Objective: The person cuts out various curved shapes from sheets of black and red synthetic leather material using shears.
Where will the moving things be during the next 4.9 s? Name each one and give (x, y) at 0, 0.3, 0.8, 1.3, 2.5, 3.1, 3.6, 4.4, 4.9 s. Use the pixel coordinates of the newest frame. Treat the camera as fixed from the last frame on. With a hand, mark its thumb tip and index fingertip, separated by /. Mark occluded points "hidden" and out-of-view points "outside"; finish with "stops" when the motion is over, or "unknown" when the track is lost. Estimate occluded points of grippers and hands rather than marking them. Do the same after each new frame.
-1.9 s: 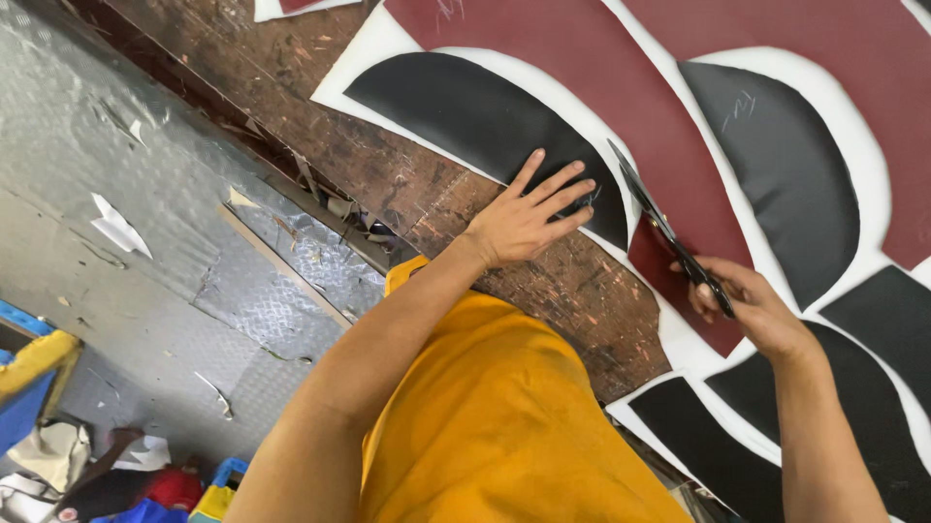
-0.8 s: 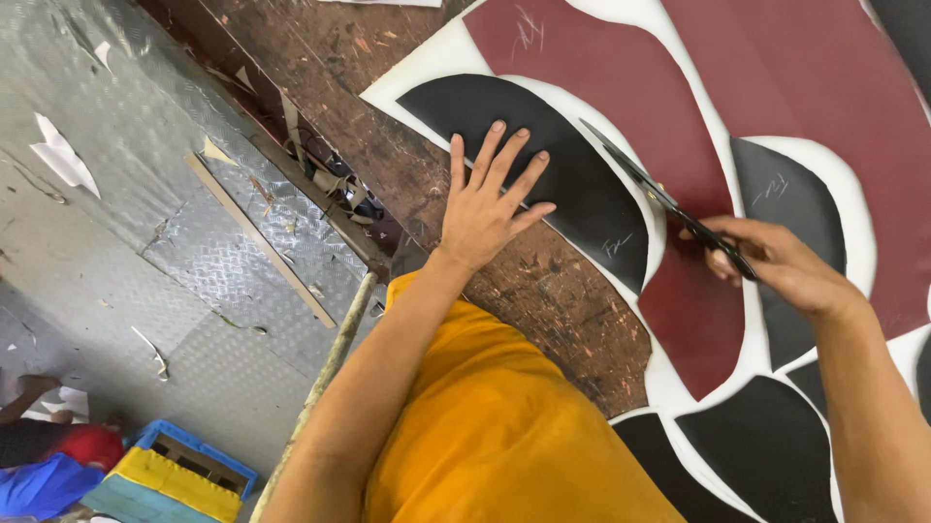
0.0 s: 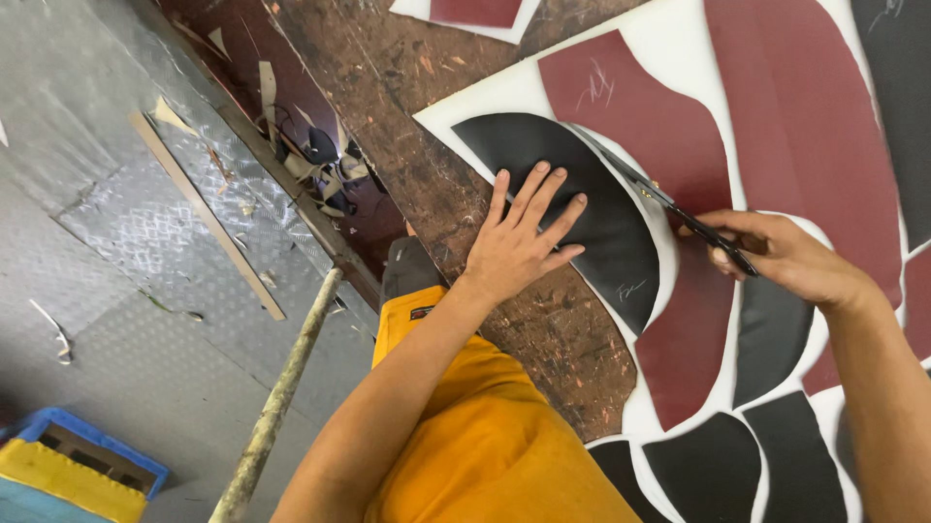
black tailor's shears: (666, 202) (667, 180) (623, 142) (600, 137) (670, 235) (642, 283) (604, 346) (600, 484) (620, 482)
black half-moon leather piece: (575, 196) (575, 196) (575, 196) (575, 196) (577, 246) outside (844, 297) stops
left hand: (581, 249)/(582, 197) (589, 250)/(590, 195) (588, 241)/(588, 187) (584, 242)/(584, 189) (545, 219)/(582, 166) outside outside (676, 418)/(698, 415) (668, 412)/(693, 408)
right hand: (718, 259)/(689, 235) (730, 235)/(706, 209) (685, 204)/(664, 172) (658, 193)/(639, 163) (682, 286)/(664, 271) (633, 331)/(611, 312) (581, 396)/(570, 372) outside/(564, 499) outside/(586, 484)

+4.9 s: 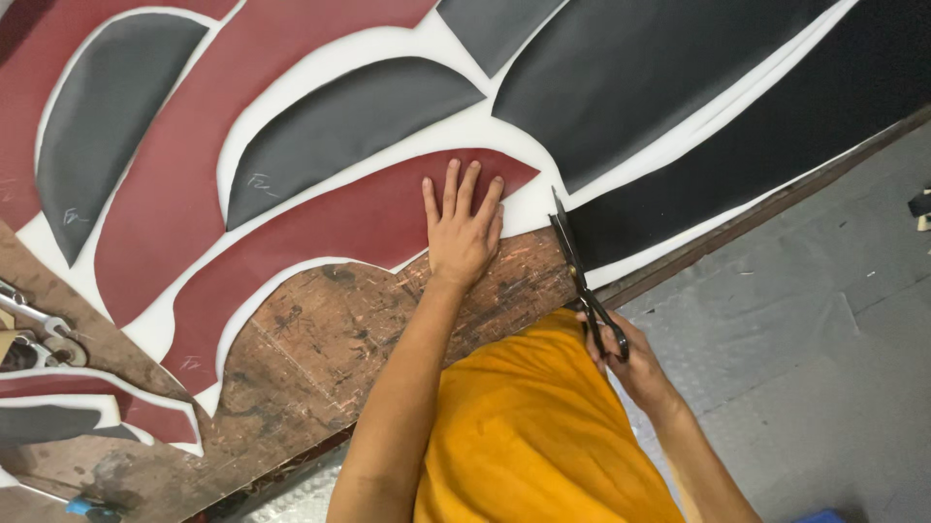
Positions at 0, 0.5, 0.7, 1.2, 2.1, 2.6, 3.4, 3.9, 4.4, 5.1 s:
black tailor's shears: (580, 282) (579, 266) (586, 253) (600, 192) (571, 154) (561, 149) (512, 147) (466, 138) (434, 135) (354, 154)
left hand: (500, 212)/(499, 180) (502, 213)/(500, 179) (503, 215)/(499, 182) (498, 209)/(497, 174) (436, 225)/(405, 203) (448, 230)/(418, 201) (453, 231)/(423, 201) (352, 230)/(297, 215) (349, 229)/(292, 213) (333, 230)/(287, 216)
right hand: (606, 331)/(576, 322) (597, 310)/(576, 304) (607, 299)/(590, 293) (652, 233)/(633, 227) (636, 180)/(616, 179) (609, 157)/(597, 160) (558, 155)/(543, 154) (519, 145)/(511, 141) (484, 134)/(477, 128) (393, 155)/(395, 146)

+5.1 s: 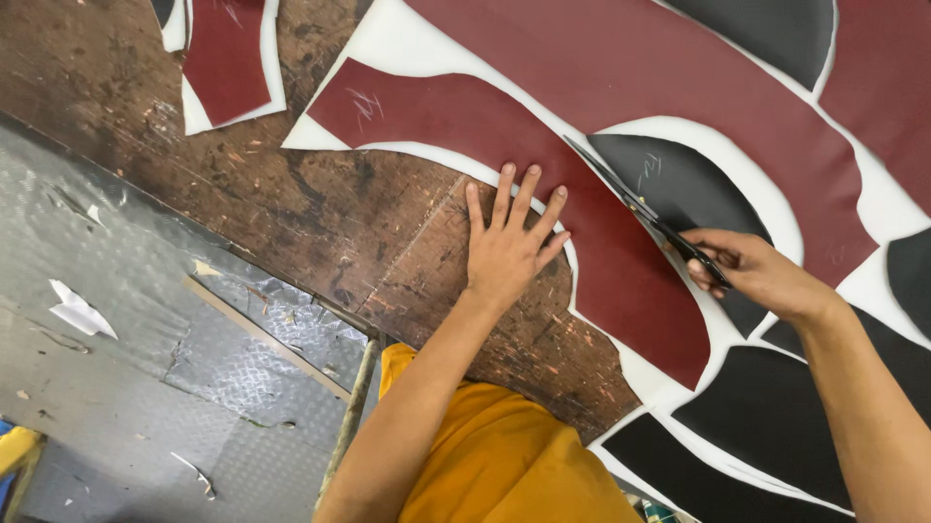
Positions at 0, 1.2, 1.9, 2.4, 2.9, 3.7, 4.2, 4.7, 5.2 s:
black tailor's shears: (646, 215) (638, 197) (602, 154) (567, 135) (583, 130) (719, 207) (654, 187) stops
long arched red leather piece: (560, 182) (560, 182) (560, 182) (560, 182) (560, 182) (523, 234) (446, 217) outside outside
curved red leather strip with white backing: (227, 58) (227, 58) (227, 58) (227, 58) (227, 58) (227, 58) (227, 58) (227, 58) outside
left hand: (567, 234)/(564, 189) (538, 199)/(521, 145) (542, 195)/(524, 144) (539, 194)/(521, 144) (537, 201)/(516, 152) (322, 198)/(271, 162) (231, 178)/(213, 152) outside outside
right hand: (689, 266)/(672, 248) (670, 236)/(654, 216) (628, 192)/(618, 179) (568, 155)/(560, 141) (601, 169)/(588, 157) (714, 299)/(747, 271) (556, 271)/(568, 239) (242, 59)/(260, 44) outside

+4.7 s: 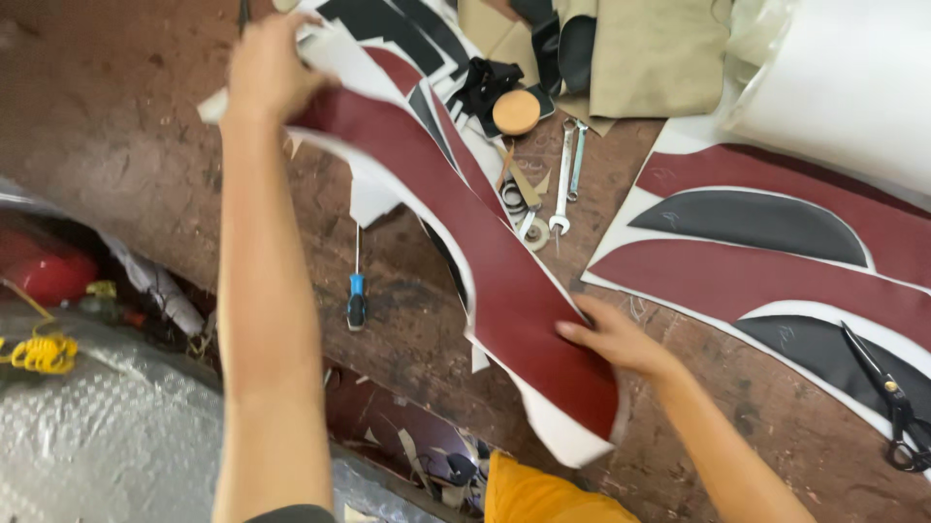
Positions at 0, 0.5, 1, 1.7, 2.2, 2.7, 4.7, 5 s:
black half-moon leather piece: (429, 123) (359, 139) (371, 121) outside hidden hidden hidden hidden
long arched red leather piece: (465, 232) (388, 143) (385, 126) (283, 35) (226, 12) hidden (310, 2) (310, 2)
curved red leather strip with white backing: (468, 167) (446, 208) (427, 208) (350, 93) (303, 67) (373, 86) stops
long wavy black leather piece: outside outside outside outside outside outside (906, 401) (655, 77)
left hand: (330, 71)/(307, 15) (359, 111)/(298, 104) (371, 105)/(312, 94) outside (257, 67)/(204, 41) (590, 401)/(602, 381) (618, 323)/(625, 308) (406, 261)/(407, 246)
right hand: (560, 328)/(555, 308) (442, 254)/(478, 232) (411, 235)/(442, 239) (379, 215)/(390, 187) (507, 335)/(504, 321) (613, 435)/(615, 422) unknown

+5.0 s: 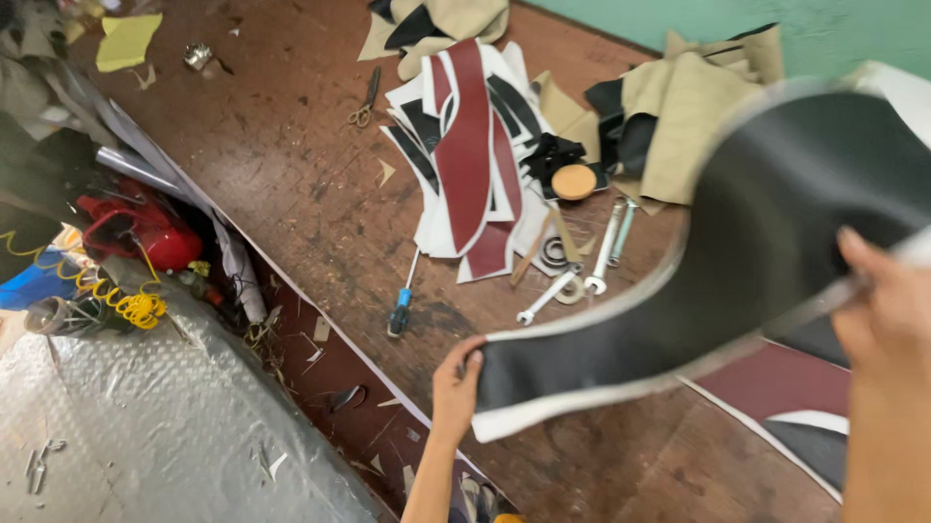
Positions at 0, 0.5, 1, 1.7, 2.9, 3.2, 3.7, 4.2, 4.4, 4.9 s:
black tailor's shears: outside outside outside (869, 486) outside outside outside outside outside outside
long wavy black leather piece: (756, 254) (463, 119) (562, 314) (562, 314) (562, 314) (562, 314) hidden hidden hidden hidden
left hand: (488, 358)/(492, 344) (438, 306)/(429, 295) (506, 338)/(497, 324) outside outside outside outside outside outside outside
right hand: (854, 249)/(867, 209) (549, 124)/(570, 104) (634, 477)/(633, 462) outside outside outside outside outside outside outside

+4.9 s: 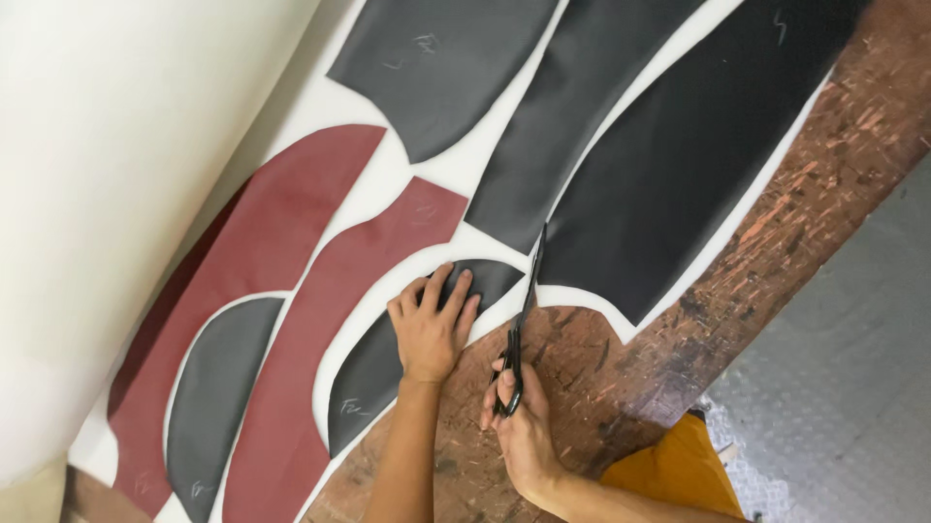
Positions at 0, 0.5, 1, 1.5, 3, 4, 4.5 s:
black tailor's shears: (521, 323) (521, 267) (528, 208) (525, 188) (519, 312) (575, 181) (576, 153)
left hand: (476, 294)/(468, 268) (468, 290)/(460, 264) (462, 287)/(453, 262) (454, 303)/(444, 278) (420, 440)/(409, 419) (427, 405)/(416, 383) (421, 404)/(409, 384)
right hand: (511, 368)/(494, 365) (510, 314)/(490, 313) (514, 258)/(493, 260) (513, 229)/(490, 234) (502, 372)/(478, 358) (551, 223)/(527, 224) (554, 186)/(530, 195)

